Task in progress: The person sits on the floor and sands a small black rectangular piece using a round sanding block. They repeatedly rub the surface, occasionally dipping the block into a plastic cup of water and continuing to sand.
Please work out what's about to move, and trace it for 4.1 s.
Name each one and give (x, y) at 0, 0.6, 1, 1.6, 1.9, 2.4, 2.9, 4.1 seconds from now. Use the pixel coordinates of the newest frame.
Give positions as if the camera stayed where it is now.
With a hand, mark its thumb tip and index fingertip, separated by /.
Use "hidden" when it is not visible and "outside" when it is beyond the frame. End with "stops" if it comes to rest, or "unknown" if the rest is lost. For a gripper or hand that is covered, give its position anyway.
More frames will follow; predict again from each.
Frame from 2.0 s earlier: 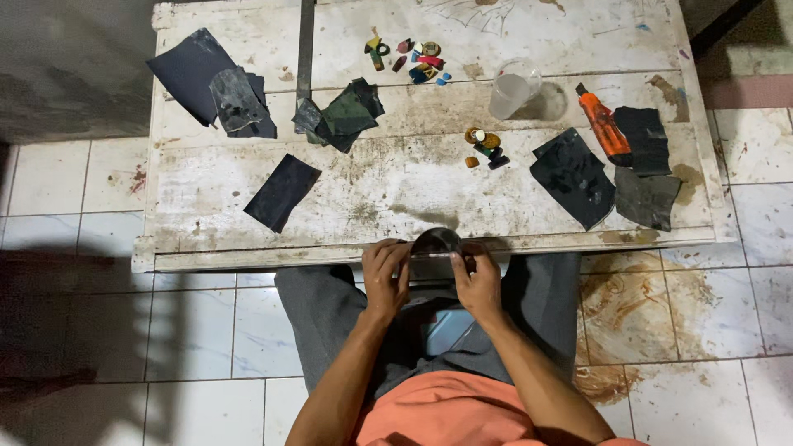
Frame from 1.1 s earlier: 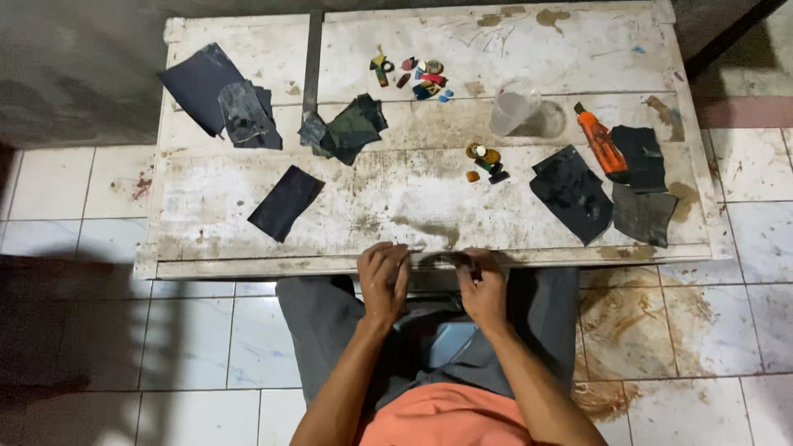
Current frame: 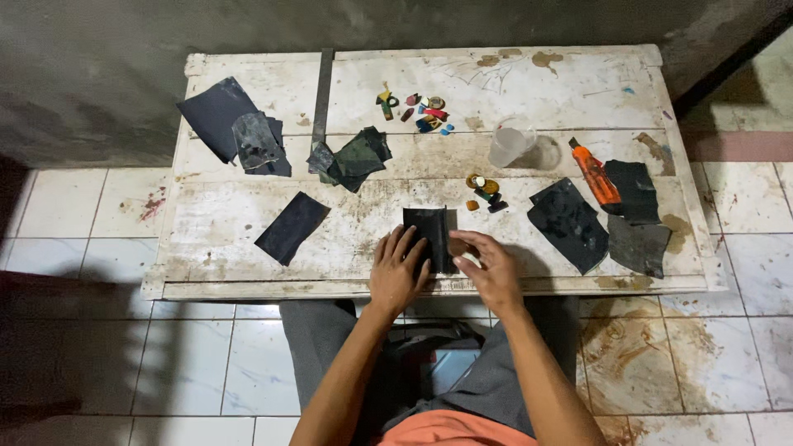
left hand: (428, 260)/(426, 241) (428, 262)/(422, 240) (428, 262)/(418, 239) (429, 263)/(419, 241) (429, 262)/(419, 239) (428, 263)/(419, 241) (434, 287)/(419, 255) (430, 299)/(429, 259)
right hand: (453, 260)/(459, 233) (442, 243)/(442, 230) (455, 248)/(453, 229) (455, 256)/(445, 236) (435, 262)/(434, 249) (436, 271)/(434, 260) (428, 227)/(433, 221) (428, 227)/(430, 216)

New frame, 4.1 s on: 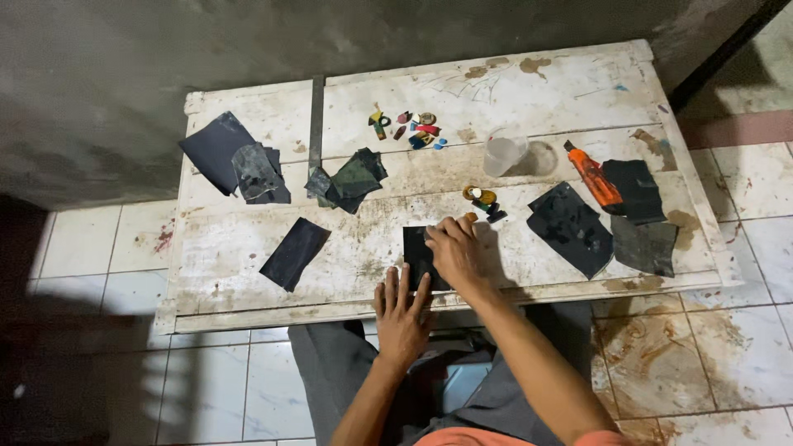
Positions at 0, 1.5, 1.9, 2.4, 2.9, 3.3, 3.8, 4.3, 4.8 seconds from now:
left hand: (434, 315)/(429, 275) (433, 315)/(420, 279) (432, 314)/(421, 280) (433, 312)/(421, 280) (431, 313)/(421, 279) (433, 312)/(422, 279) (435, 312)/(422, 279) (444, 323)/(447, 282) (451, 316)/(455, 281)
right hand: (426, 242)/(427, 231) (434, 273)/(433, 265) (428, 268)/(430, 268) (421, 245)/(422, 240) (432, 236)/(434, 233) (439, 287)/(437, 280) (443, 267)/(442, 263) (445, 245)/(433, 239) (438, 245)/(430, 238)

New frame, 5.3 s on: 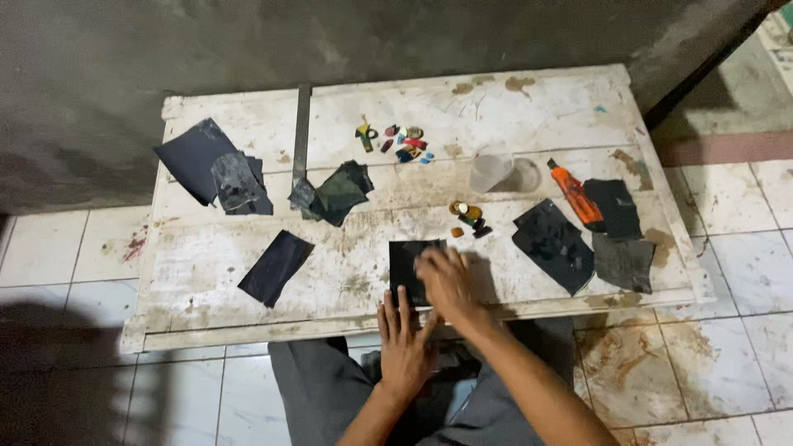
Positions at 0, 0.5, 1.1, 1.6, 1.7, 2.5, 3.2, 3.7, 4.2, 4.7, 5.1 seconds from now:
small round brown disc: hidden (431, 295) (457, 290) (457, 279) (481, 238) (495, 138) (519, 162) (431, 249) (434, 267) (435, 292) (438, 294)
right hand: (428, 272)/(415, 265) (422, 300)/(420, 284) (472, 283)/(451, 278) (473, 280)/(457, 265) (490, 240)/(479, 230) (499, 139)/(493, 129) (519, 171)/(515, 149) (438, 254)/(425, 246) (428, 274)/(423, 258) (432, 294)/(431, 284) (432, 296)/(430, 281)

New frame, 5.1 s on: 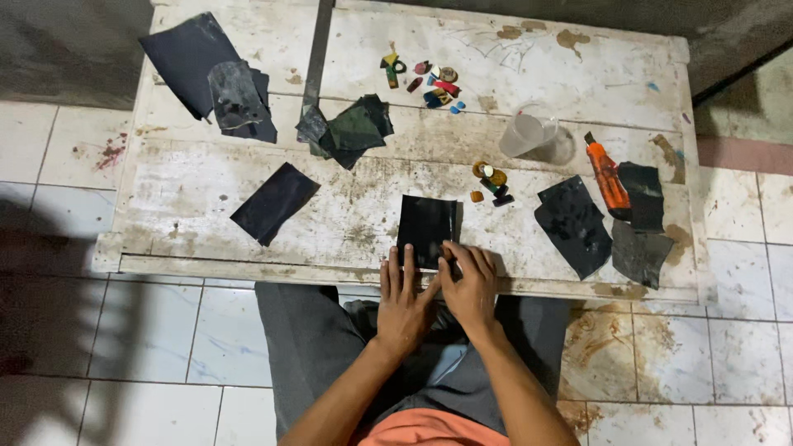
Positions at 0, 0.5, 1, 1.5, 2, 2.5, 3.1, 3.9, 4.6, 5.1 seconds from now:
small round brown disc: (450, 256) (446, 213) (526, 277) (542, 286) (554, 290) (542, 288) (438, 242) (432, 217) (437, 221) (440, 227)
right hand: (442, 258)/(444, 241) (440, 215)/(447, 209) (527, 296)/(525, 258) (545, 300)/(541, 270) (571, 302)/(544, 277) (536, 308)/(537, 275) (434, 237)/(434, 229) (426, 212)/(432, 207) (431, 214)/(433, 209) (434, 218)/(435, 213)

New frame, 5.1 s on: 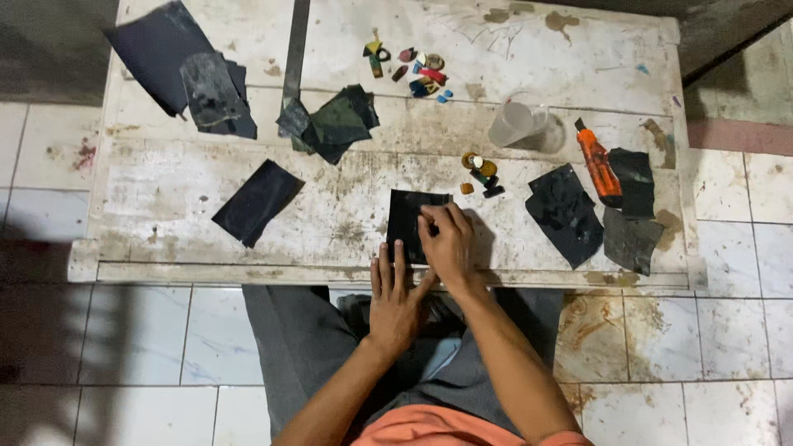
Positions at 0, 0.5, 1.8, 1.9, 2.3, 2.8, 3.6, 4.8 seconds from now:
small round brown disc: (429, 223) (457, 268) (578, 104) (576, 113) (447, 202) (438, 217) (434, 256) (436, 249)
right hand: (421, 214)/(423, 209) (456, 280)/(457, 254) (588, 114)/(586, 88) (592, 121)/(580, 98) (455, 207)/(447, 192) (430, 217)/(432, 211) (425, 253)/(426, 244) (430, 247)/(436, 241)

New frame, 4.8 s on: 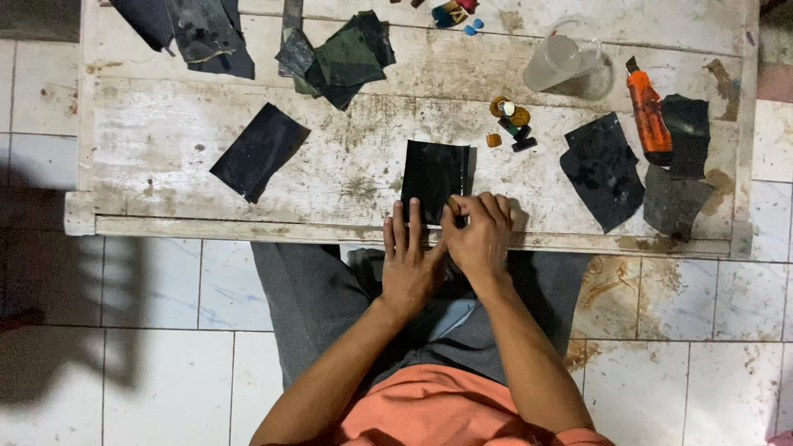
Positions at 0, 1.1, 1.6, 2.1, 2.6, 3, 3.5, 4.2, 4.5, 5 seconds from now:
small round brown disc: (455, 211) (451, 179) (448, 174) (451, 185) (454, 203) (459, 210) (456, 191) (458, 215) (448, 176) (454, 204)
right hand: (448, 208)/(455, 202) (445, 171)/(453, 176) (438, 167)/(448, 167) (443, 180)/(453, 181) (444, 200)/(454, 199) (449, 206)/(459, 206) (448, 188)/(458, 189) (453, 210)/(460, 217) (443, 175)/(453, 181) (444, 200)/(454, 204)

